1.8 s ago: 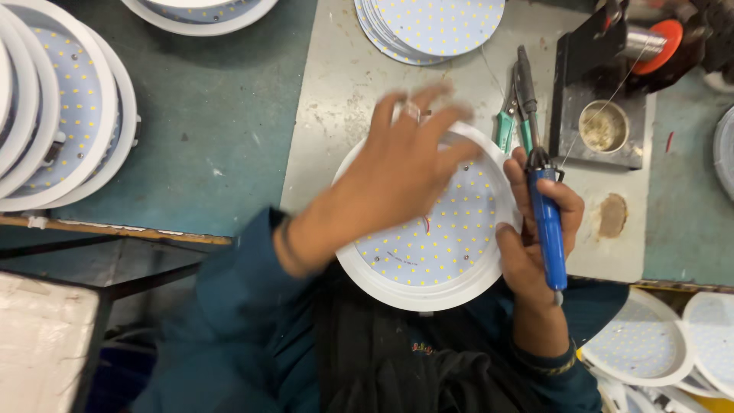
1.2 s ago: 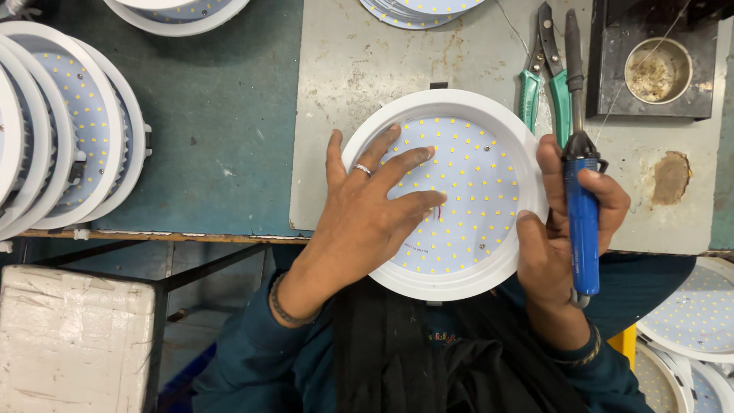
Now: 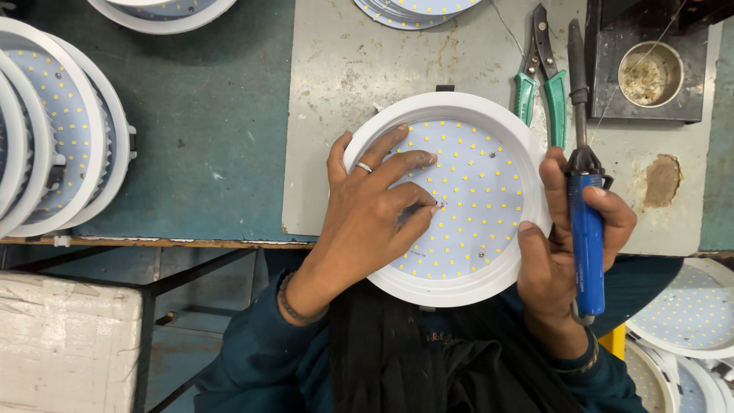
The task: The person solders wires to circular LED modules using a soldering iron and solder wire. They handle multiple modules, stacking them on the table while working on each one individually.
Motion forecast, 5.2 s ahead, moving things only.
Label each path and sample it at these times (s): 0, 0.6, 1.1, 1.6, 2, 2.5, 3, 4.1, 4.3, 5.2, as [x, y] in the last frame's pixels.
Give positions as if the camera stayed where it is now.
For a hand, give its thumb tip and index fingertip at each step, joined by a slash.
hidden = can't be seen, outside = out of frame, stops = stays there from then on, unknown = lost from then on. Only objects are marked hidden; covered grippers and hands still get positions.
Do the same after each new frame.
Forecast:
blue-handled soldering iron: [584, 172] [726, 232] [629, 250] [589, 248] [637, 244] [614, 247] [676, 247] [599, 200] [548, 175] [676, 174]
round white LED module: [445, 200] [434, 200] [434, 202] [434, 202] [435, 203] [437, 202] [431, 203] [427, 178] stops
short stack of white LED modules: [161, 9] hidden hidden hidden hidden hidden hidden outside outside outside
left hand: [430, 213]/[425, 212] [424, 214]/[415, 214] [420, 209]/[412, 216] [419, 210]/[408, 216] [420, 213]/[410, 219] [420, 212]/[413, 216] [408, 207]/[410, 201] outside outside [425, 102]/[433, 85]
right hand: [529, 226]/[581, 202] outside [671, 260]/[673, 252] [613, 251]/[629, 237] [687, 247]/[716, 243] [651, 249]/[658, 244] outside/[725, 244] [618, 242]/[620, 199] [505, 210]/[544, 183] [581, 209]/[665, 197]

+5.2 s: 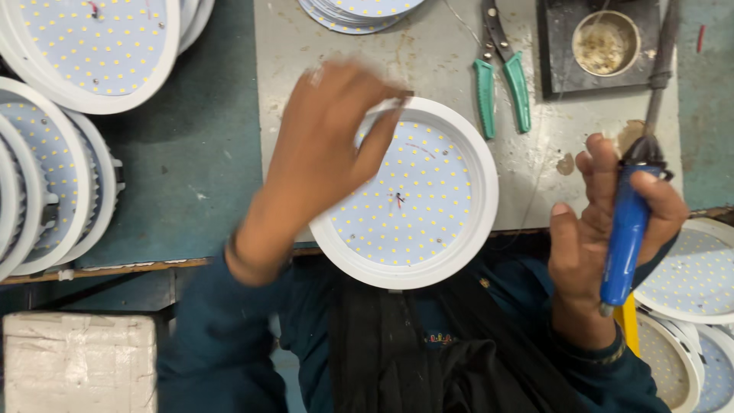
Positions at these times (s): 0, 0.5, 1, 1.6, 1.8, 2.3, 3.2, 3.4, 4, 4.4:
blue-handled soldering iron: [642, 163] [684, 181] [654, 174] [618, 212] [510, 218] [471, 268] [408, 240] [488, 242] [672, 199] [635, 254]
piece of solder wire: [462, 21] hidden hidden hidden hidden hidden hidden hidden [345, 299] [308, 273]
right hand: [557, 206]/[631, 188] [594, 213]/[678, 201] [566, 214]/[649, 198] [603, 244]/[624, 194] [492, 261]/[504, 251] [466, 300]/[455, 298] [435, 278]/[411, 277] [490, 268]/[481, 261] [717, 269]/[664, 214] [685, 265]/[674, 253]

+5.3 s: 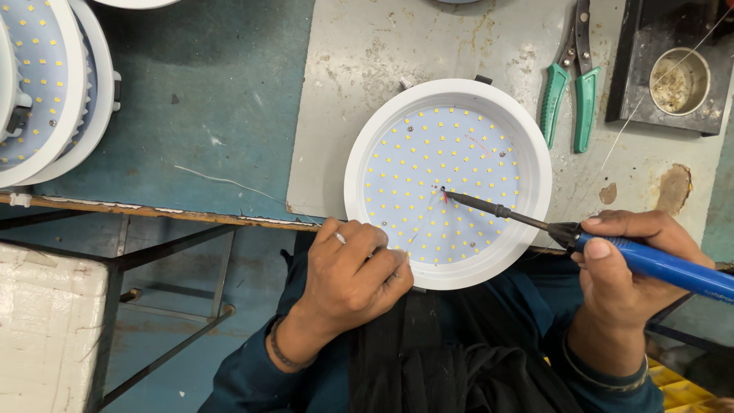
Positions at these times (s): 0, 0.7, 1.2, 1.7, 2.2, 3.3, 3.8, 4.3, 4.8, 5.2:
blue-handled soldering iron: [576, 237] [610, 214] [584, 167] [571, 163] [567, 164] outside [606, 219] [602, 219] [600, 222] [596, 219]
round white LED module: [448, 185] [448, 185] [448, 185] [448, 185] [448, 185] [448, 185] [448, 185] [456, 172] [449, 174] [446, 171]
piece of solder wire: [321, 220] [309, 220] [316, 216] [315, 214] [309, 217] [539, 28] [484, 21] stops
left hand: [405, 257]/[393, 261] [394, 246]/[386, 249] [401, 242]/[389, 245] [399, 241]/[389, 244] [402, 232]/[392, 235] [567, 53]/outside [427, 185]/[461, 187] [445, 178]/[452, 165] [437, 183]/[436, 168] [435, 172]/[441, 170]
right hand: [597, 234]/[603, 229] [644, 214]/[644, 208] [610, 172]/[599, 154] [602, 166]/[588, 148] [599, 171]/[584, 151] outside/[733, 257] [640, 244]/[622, 224] [633, 240]/[620, 221] [625, 240]/[611, 224] [625, 240]/[612, 224]

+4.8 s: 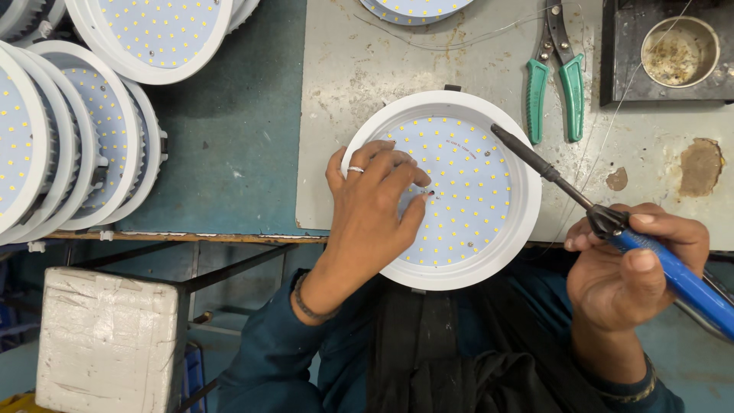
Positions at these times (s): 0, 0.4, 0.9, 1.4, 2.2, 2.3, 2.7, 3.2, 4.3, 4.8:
blue-handled soldering iron: [614, 227] [610, 225] [612, 225] [608, 229] [564, 228] [557, 228] [578, 223] [641, 193] [545, 157] [545, 164]
round white LED module: [440, 190] [440, 187] [444, 187] [443, 186] [441, 186] [440, 186] [436, 184] [434, 196] [428, 175] [433, 177]
left hand: [427, 200]/[424, 186] [427, 189]/[432, 187] [433, 196]/[432, 191] [429, 202]/[421, 199] [425, 200]/[420, 195] [424, 200]/[419, 194] [424, 200]/[420, 196] [419, 316]/[407, 259] [424, 186]/[421, 177] [426, 186]/[430, 179]
right hand: [639, 246]/[632, 229] [640, 247]/[634, 228] [638, 244]/[634, 227] [639, 251]/[634, 228] [580, 228]/[581, 213] [571, 230]/[575, 214] [604, 224]/[602, 210] [676, 219]/[671, 198] [514, 206]/[531, 170] [517, 213]/[532, 177]

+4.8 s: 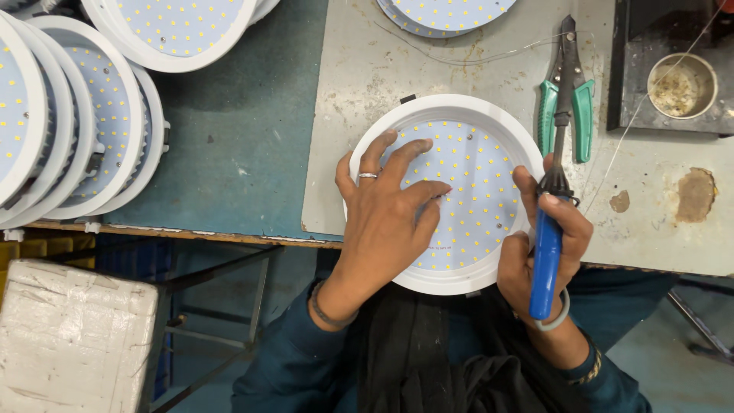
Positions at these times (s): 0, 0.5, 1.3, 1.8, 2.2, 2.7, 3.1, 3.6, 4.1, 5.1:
blue-handled soldering iron: [554, 189] [549, 181] [616, 198] [608, 222] [577, 246] [562, 247] [589, 242] [688, 173] [702, 63] hidden
round white LED module: [445, 195] [445, 189] [450, 199] [445, 197] [444, 198] [438, 200] [439, 200] [435, 214] outside outside
short stack of white LED modules: [172, 19] [172, 19] [172, 19] [172, 19] [172, 19] [172, 19] [172, 19] [172, 19] [172, 19] outside
left hand: [438, 204]/[442, 196] [447, 205]/[438, 204] [442, 213]/[435, 209] [437, 211]/[427, 211] [432, 210]/[423, 213] [429, 212]/[420, 214] [432, 214]/[423, 216] [349, 169]/[343, 144] outside outside
right hand: [521, 233]/[545, 202] [525, 230]/[539, 192] [558, 236]/[605, 206] [624, 273]/[668, 219] [604, 242]/[600, 230] [579, 250]/[599, 230] [621, 245]/[613, 230] [675, 236]/[656, 211] [663, 219]/[652, 192] [641, 147]/[640, 114]

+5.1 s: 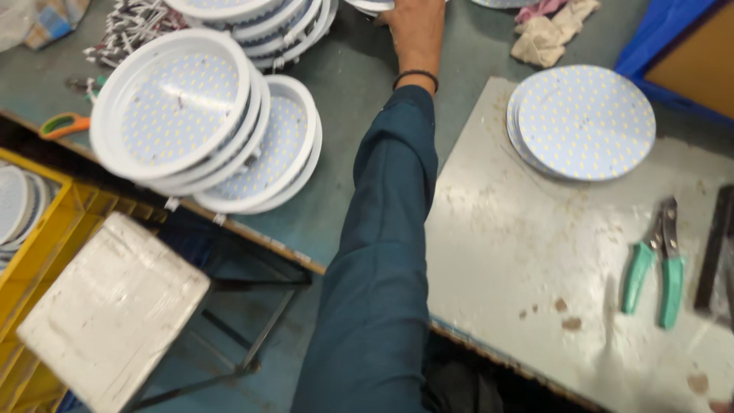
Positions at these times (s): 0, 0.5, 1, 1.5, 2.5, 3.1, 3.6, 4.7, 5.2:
tall stack of white LED modules: [201, 120] [201, 120] [201, 120] [210, 113] [363, 102] [344, 124] stops
bunch of flat round LED boards: [583, 123] [583, 123] [583, 123] [583, 123] [583, 123] [604, 144] [622, 150] [623, 236] hidden

